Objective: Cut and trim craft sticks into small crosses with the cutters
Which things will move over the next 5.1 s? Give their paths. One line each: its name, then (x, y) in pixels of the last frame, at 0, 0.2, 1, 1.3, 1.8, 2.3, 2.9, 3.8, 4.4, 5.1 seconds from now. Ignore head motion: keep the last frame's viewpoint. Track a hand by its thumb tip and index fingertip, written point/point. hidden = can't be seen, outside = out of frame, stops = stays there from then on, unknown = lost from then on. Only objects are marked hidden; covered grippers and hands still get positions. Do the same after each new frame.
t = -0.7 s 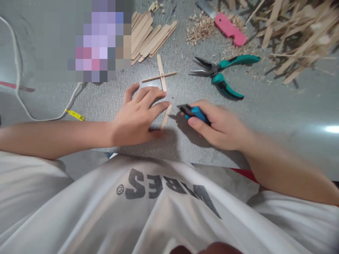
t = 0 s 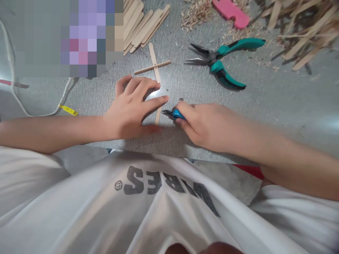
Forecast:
blue utility knife: (179, 114) (179, 113) (200, 111) (199, 112) (189, 109) (181, 112) (178, 112) (178, 113) stops
right hand: (178, 121)/(178, 118) (175, 119)/(176, 118) (174, 108)/(191, 113) (174, 112)/(193, 115) (178, 116)/(186, 117) (180, 119)/(181, 114) (180, 119)/(180, 112) (182, 118)/(180, 113) (182, 119)/(181, 113) (186, 120)/(180, 115)

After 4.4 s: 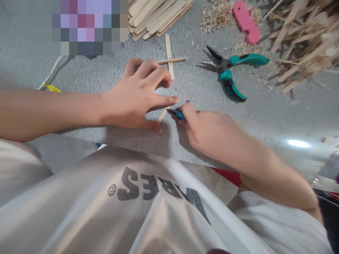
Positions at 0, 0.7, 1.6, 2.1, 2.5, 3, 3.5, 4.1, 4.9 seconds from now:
blue utility knife: (181, 115) (178, 116) (183, 114) (179, 117) (180, 117) (178, 117) (177, 117) stops
left hand: (162, 125)/(173, 99) (164, 128)/(169, 99) (159, 129)/(172, 98) (162, 145)/(162, 106) (143, 151)/(173, 123) (154, 153)/(179, 119) (150, 153)/(181, 122) (153, 137)/(175, 123) (155, 132)/(189, 124)
right hand: (185, 121)/(182, 115) (188, 123)/(181, 117) (184, 121)/(182, 115) (183, 123)/(181, 119) (186, 124)/(183, 120) (185, 125)/(181, 123) (185, 127)/(181, 123) stops

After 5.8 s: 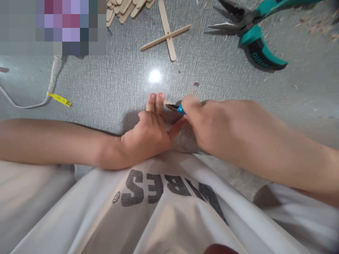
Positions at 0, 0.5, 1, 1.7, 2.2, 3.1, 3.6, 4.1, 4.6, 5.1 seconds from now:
left hand: (166, 124)/(190, 103) (166, 123)/(178, 106) (162, 123)/(205, 109) (168, 122)/(184, 103) (168, 122)/(184, 102) (165, 135)/(191, 105) (163, 134)/(190, 110) (168, 127)/(198, 109) (165, 127)/(195, 111) (162, 130)/(195, 113)
right hand: (201, 118)/(187, 110) (212, 120)/(193, 116) unknown

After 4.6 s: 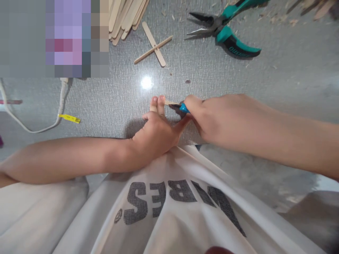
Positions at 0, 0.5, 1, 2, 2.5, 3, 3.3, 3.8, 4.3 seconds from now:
blue utility knife: (184, 108) (185, 108) (187, 109) (187, 108) (186, 107) (189, 109) stops
wooden craft stick: (169, 103) (170, 103) (170, 104) (170, 104) (172, 110) (172, 112) stops
left hand: (168, 126)/(192, 106) (166, 130)/(193, 108) (168, 125)/(195, 107) (165, 130)/(198, 112) (154, 153)/(181, 114) (157, 148)/(180, 117) (152, 153)/(184, 123) (154, 151)/(185, 122) (153, 154)/(183, 124)
right hand: (204, 122)/(193, 117) (203, 122)/(193, 116) (203, 119)/(194, 117) (206, 117)/(196, 115) (201, 113)/(196, 113) (206, 114)/(193, 111) (213, 111)/(194, 111) (207, 114)/(192, 111) (212, 114)/(195, 114)

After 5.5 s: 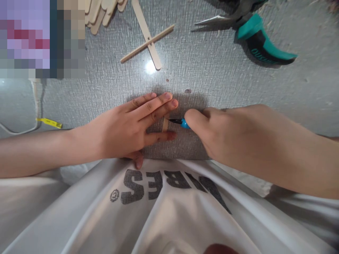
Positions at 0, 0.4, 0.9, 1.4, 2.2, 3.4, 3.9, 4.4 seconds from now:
blue utility knife: (185, 123) (191, 118) (331, 96) (286, 136) (222, 143) (222, 148) (223, 151) (219, 152)
wooden craft stick: (166, 122) (166, 121) (166, 118) (159, 121) (162, 116) (160, 120) stops
left hand: (150, 155)/(175, 132) (147, 161)/(175, 132) (152, 149)/(174, 126) (160, 133)/(168, 108) (164, 130)/(160, 99) (162, 131)/(172, 98) (164, 134)/(169, 98) (164, 137)/(172, 99)
right hand: (218, 127)/(199, 128) (205, 121)/(198, 119) (271, 89)/(203, 113) (196, 131)/(191, 120) (178, 133)/(172, 131) (179, 132)/(173, 135) (173, 132)/(184, 134) (173, 133)/(189, 135)

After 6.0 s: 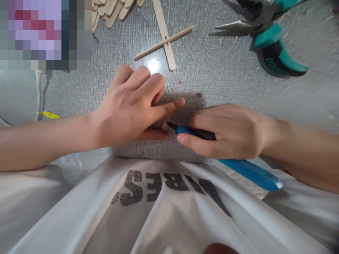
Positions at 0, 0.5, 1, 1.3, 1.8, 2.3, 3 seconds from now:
blue utility knife: (227, 157) (228, 156) (229, 156) (230, 151) (225, 149) (231, 148) (211, 159)
wooden craft stick: (166, 123) (167, 123) (173, 123) (172, 125) (171, 121) stops
left hand: (173, 131)/(176, 91) (172, 130)/(172, 94) (171, 113)/(158, 101) (165, 100)/(147, 109) (156, 149)/(177, 132) (155, 140)/(191, 139) (160, 138)/(193, 129)

